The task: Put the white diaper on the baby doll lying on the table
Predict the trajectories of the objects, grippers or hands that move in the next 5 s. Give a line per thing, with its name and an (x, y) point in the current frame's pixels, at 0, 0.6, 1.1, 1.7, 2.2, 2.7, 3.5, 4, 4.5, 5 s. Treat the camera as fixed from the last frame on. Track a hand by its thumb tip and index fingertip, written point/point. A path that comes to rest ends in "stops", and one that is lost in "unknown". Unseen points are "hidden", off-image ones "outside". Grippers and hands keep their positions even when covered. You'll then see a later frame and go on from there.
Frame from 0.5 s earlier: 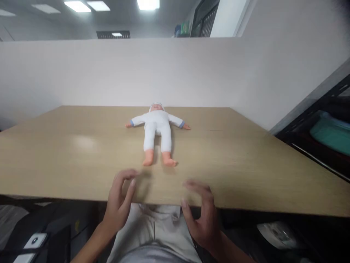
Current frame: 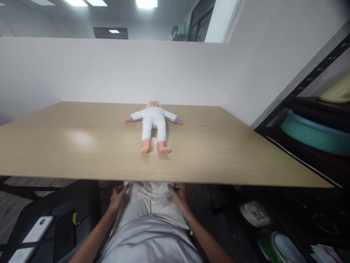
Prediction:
white diaper with orange print: (150, 191) (139, 228) (153, 227) (160, 160) (159, 151) (159, 144) (156, 162) (158, 174) (159, 181) (159, 178)
right hand: (168, 183)/(173, 184) (167, 245)/(164, 243) (173, 190)/(175, 169) (172, 124)/(180, 127) (173, 119)/(178, 125) (170, 121)/(169, 117) (148, 175)/(140, 155) (149, 174)/(145, 153) (148, 184)/(145, 162) (150, 189)/(145, 164)

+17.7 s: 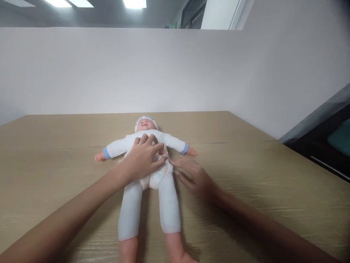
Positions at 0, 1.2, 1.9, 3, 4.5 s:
white diaper with orange print: (151, 167) (150, 167) (150, 168) (148, 169) (143, 167)
left hand: (164, 156)/(161, 156) (172, 166)/(171, 159) (171, 168)/(173, 136) (161, 151)/(163, 132) (118, 167)/(113, 167)
right hand: (177, 172)/(169, 164) (176, 161)/(186, 167) (169, 145)/(177, 152) (154, 143)/(162, 153) (144, 149)/(139, 146)

